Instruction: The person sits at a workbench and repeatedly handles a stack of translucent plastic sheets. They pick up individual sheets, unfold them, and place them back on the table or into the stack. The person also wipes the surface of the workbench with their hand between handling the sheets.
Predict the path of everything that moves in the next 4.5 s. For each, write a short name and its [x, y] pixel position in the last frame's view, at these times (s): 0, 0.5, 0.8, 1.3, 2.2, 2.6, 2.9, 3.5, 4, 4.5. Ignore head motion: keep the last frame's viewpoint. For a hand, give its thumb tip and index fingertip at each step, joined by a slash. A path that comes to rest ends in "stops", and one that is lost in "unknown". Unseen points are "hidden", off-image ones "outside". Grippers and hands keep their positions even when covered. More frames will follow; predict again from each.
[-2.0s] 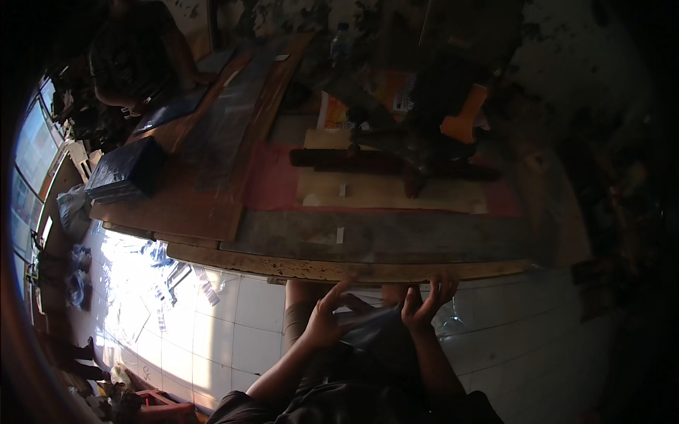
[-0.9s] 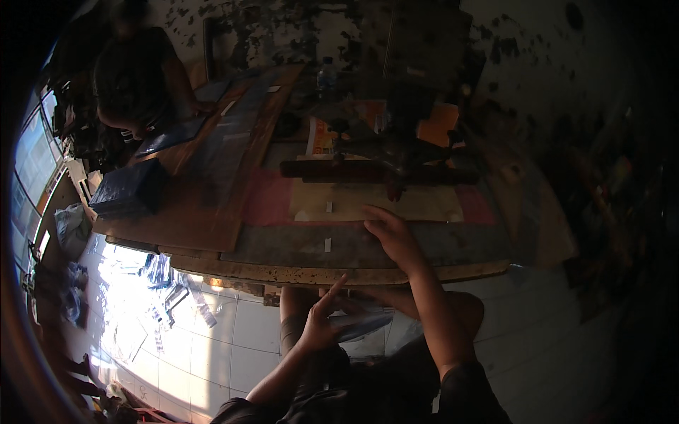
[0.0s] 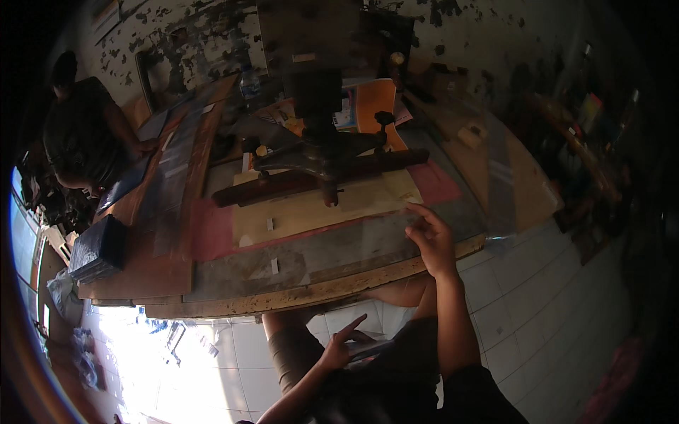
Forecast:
right hand: [408, 232]/[407, 209] [409, 235]/[406, 214] [428, 226]/[403, 218] [436, 225]/[403, 221] [439, 221]/[403, 217] [440, 220]/[404, 216] [404, 238]/[402, 221] [407, 232]/[404, 221] [442, 220]/[407, 220] [442, 220]/[407, 219]

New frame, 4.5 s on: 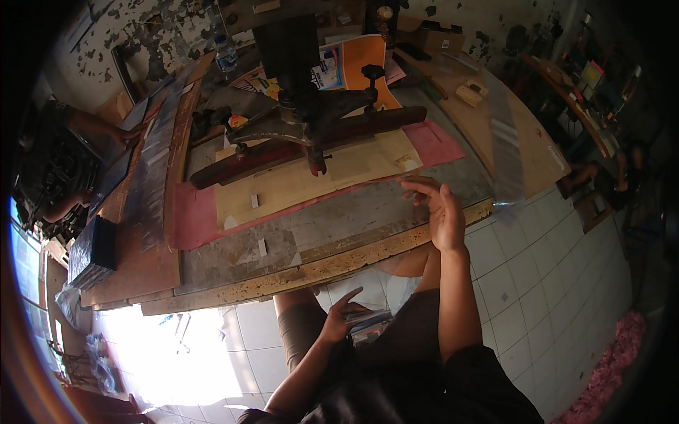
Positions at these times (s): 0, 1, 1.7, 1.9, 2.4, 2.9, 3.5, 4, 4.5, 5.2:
stack of translucent plastic sheets: [368, 321] [367, 320] [362, 316] [357, 304] [365, 311] [374, 359] [362, 361] [365, 351] [357, 352] [341, 358]
clear plastic sheet: [384, 201] [385, 201] [394, 208] [382, 275] hidden hidden hidden hidden hidden hidden
clear plastic sheet: hidden hidden hidden hidden hidden [363, 310] [423, 292] [424, 250] [316, 227] [297, 224]
left hand: [362, 322]/[361, 290] [361, 320]/[359, 290] [359, 315]/[354, 290] [352, 305]/[346, 282] [363, 312]/[363, 296] [377, 370]/[388, 352] [361, 364]/[372, 341] [364, 352]/[369, 331] [353, 352]/[359, 340] [338, 356]/[339, 343]
right hand: [446, 185]/[405, 185] [454, 181]/[406, 186] [475, 173]/[427, 176] [442, 255]/[415, 264] [390, 314]/[387, 315] [397, 277]/[383, 269] [465, 260]/[472, 246] [456, 238]/[473, 204] [330, 210]/[338, 172] [294, 217]/[294, 188]

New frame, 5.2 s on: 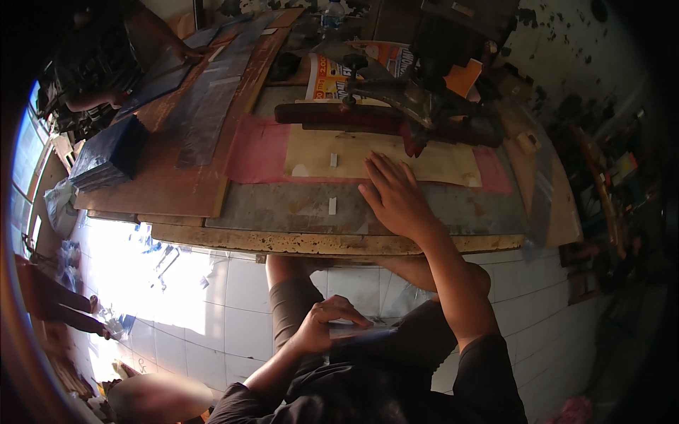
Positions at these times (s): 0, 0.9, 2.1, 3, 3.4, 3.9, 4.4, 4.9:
stack of translucent plastic sheets: [361, 338] [360, 326] hidden [358, 325] [360, 325] [361, 328] [353, 322] [352, 318]
right hand: [364, 188]/[371, 162] [357, 182]/[364, 154] [362, 188]/[364, 166] [360, 196]/[363, 165] [359, 195]/[363, 165] [360, 194]/[363, 164] [438, 250]/[442, 229] [433, 256]/[465, 243]

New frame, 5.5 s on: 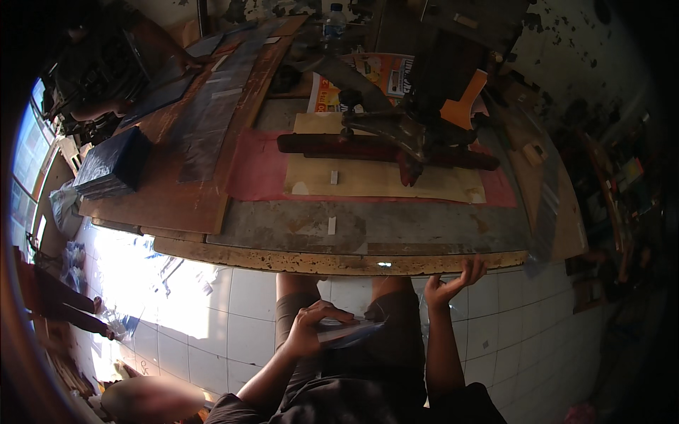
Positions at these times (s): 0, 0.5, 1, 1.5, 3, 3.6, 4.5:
stack of translucent plastic sheets: [350, 334] [351, 334] [350, 334] [350, 335] [350, 301] stops
left hand: [346, 335]/[348, 319] [346, 334]/[349, 319] [346, 337]/[348, 319] [347, 337]/[348, 320] [349, 299]/[326, 253] stops

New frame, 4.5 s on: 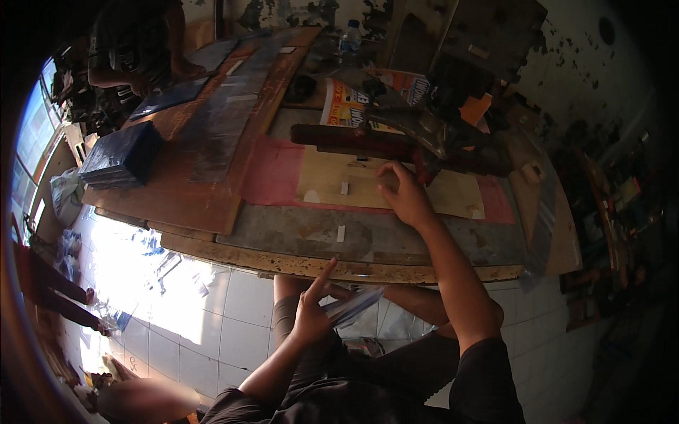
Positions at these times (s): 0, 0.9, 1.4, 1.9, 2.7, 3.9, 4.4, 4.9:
stack of translucent plastic sheets: [353, 306] [353, 306] [353, 306] [356, 310] [361, 322] [361, 325] [358, 321] [359, 317]
left hand: [350, 305]/[329, 258] [349, 305]/[327, 257] [349, 306]/[328, 257] [353, 310]/[327, 258] [363, 328]/[333, 271] [357, 324]/[332, 272] [357, 320]/[335, 269] [356, 317]/[335, 268]
right hand: [382, 186]/[382, 170] [365, 202]/[361, 181] [368, 204]/[365, 183] [374, 216]/[373, 194] [372, 214]/[373, 189] [375, 240]/[372, 216] [406, 303]/[422, 284] [394, 291]/[421, 285]

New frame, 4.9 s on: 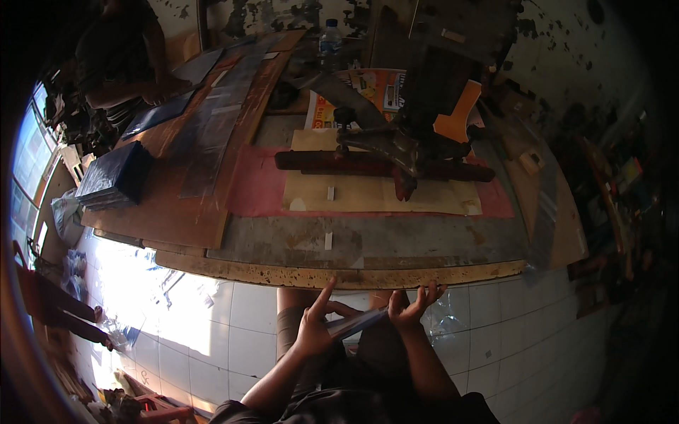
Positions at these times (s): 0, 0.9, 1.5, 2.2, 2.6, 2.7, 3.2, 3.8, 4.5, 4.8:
stack of translucent plastic sheets: [355, 323] [356, 325] [356, 325] [356, 332] [359, 335] [362, 335] [373, 376] [407, 333] [409, 328] [416, 328]
clear plastic sheet: [358, 229] [358, 229] [358, 229] [358, 229] [358, 229] [364, 230] [422, 236] [534, 153] [572, 156] [588, 166]
left hand: [354, 323]/[328, 275] [354, 327]/[327, 275] [353, 325]/[329, 271] [354, 330]/[332, 269] [360, 337]/[331, 257] [364, 337]/[337, 260] [373, 376]/[388, 323] [407, 324]/[396, 262] [419, 316]/[426, 280] [421, 316]/[431, 290]
right hand: [393, 294]/[420, 287] [392, 293]/[418, 287] [389, 293]/[415, 287] [410, 306]/[424, 286] [407, 225]/[392, 212] [397, 214]/[382, 201] [458, 232]/[467, 201] [567, 177]/[568, 146] [605, 156]/[598, 125] [611, 168]/[605, 137]

